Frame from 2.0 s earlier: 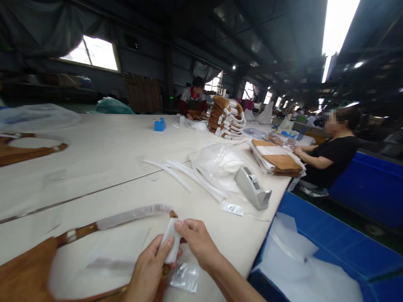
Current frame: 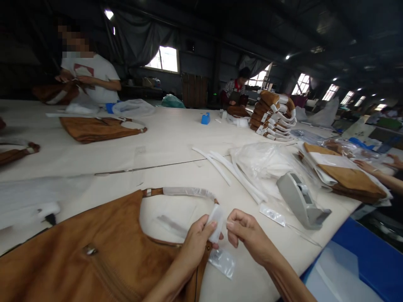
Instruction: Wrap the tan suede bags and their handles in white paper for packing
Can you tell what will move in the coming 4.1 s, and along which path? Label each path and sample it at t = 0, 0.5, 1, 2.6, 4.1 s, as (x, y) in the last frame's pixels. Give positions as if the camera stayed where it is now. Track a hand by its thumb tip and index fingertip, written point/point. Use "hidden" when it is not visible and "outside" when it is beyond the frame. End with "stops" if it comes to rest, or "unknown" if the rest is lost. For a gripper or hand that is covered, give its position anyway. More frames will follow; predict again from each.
tan suede bag with zip pocket: (104, 256) (102, 256) (105, 258) outside hidden
left hand: (219, 220)/(219, 228) (215, 220)/(218, 230) (212, 217)/(218, 225) (194, 208)/(200, 212) unknown
right hand: (227, 222)/(231, 231) (218, 220)/(224, 230) (216, 223)/(219, 231) (211, 225)/(205, 226) (276, 190)/(272, 191)

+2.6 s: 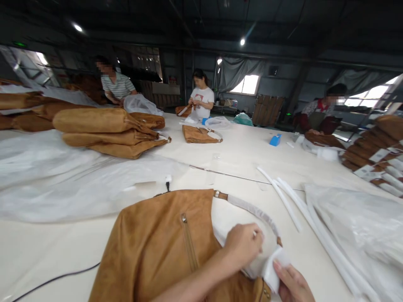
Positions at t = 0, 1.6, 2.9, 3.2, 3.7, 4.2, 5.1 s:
tan suede bag with zip pocket: (173, 250) hidden (207, 227) (199, 245) (187, 235) (187, 240) (189, 242)
small white wrapping paper: (275, 268) hidden outside outside hidden hidden hidden
small white wrapping paper: hidden hidden outside (291, 262) (263, 233) (243, 214) (245, 216)
right hand: (276, 261)/(265, 256) outside/(395, 284) outside (294, 242)/(294, 247) unknown

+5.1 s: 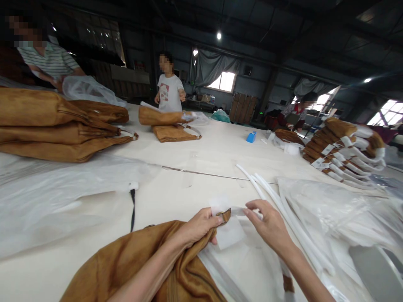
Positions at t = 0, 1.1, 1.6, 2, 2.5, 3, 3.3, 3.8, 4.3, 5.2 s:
tan suede bag with zip pocket: (161, 268) (165, 267) (162, 269) (159, 273) (163, 267) (169, 259) (165, 256) (163, 258) (161, 263) (160, 265)
small white wrapping paper: (227, 223) (226, 222) (225, 222) (222, 220) (226, 221) (228, 219) (228, 219) (228, 223) (231, 226) (230, 232)
left hand: (228, 220)/(227, 223) (228, 224)/(230, 219) (226, 222)/(224, 224) (225, 221)/(226, 222) (226, 226)/(224, 235) (233, 231)/(231, 235) (232, 229)/(232, 233) (226, 222)/(228, 220) (233, 231)/(232, 232) (221, 217)/(225, 222)
right hand: (242, 212)/(243, 213) (235, 208)/(230, 217) (236, 219)/(232, 208) (238, 237)/(226, 238) (227, 222)/(231, 229) (233, 229)/(228, 211) (238, 234)/(228, 226) (236, 224)/(225, 218) (239, 225)/(227, 218) (232, 235)/(222, 233)

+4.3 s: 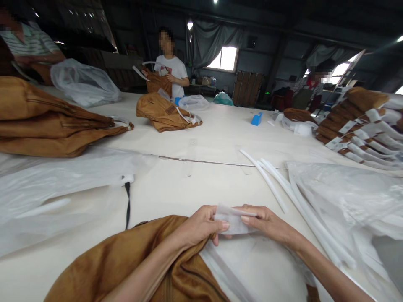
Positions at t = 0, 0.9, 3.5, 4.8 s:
tan suede bag with zip pocket: (151, 267) (151, 268) (182, 267) (158, 271)
small white wrapping paper: (233, 221) (232, 227) (232, 218) (225, 217)
left hand: (234, 229)/(234, 227) (221, 212)/(226, 216) (236, 222)/(227, 220) (229, 216)/(222, 223)
right hand: (242, 220)/(229, 211) (235, 229)/(224, 226) outside (227, 228)/(224, 232)

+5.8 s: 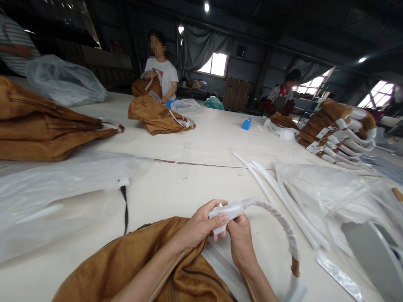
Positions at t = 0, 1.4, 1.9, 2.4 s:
tan suede bag with zip pocket: (154, 267) (159, 296) outside outside
small white wrapping paper: (296, 290) (301, 293) outside (302, 285)
small white wrapping paper: (227, 216) (220, 203) (223, 206) (217, 207)
left hand: (232, 218)/(230, 208) (215, 202)/(216, 193) (161, 225)/(158, 210) (159, 217)/(145, 219)
right hand: (221, 214)/(221, 223) (225, 195)/(221, 206) unknown

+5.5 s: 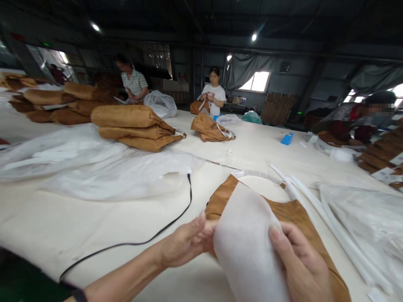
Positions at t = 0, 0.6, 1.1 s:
long white paper sheet: (251, 247) (186, 186) (193, 191)
left hand: (216, 219)/(245, 239) (184, 153)/(186, 153) (198, 167)/(200, 165)

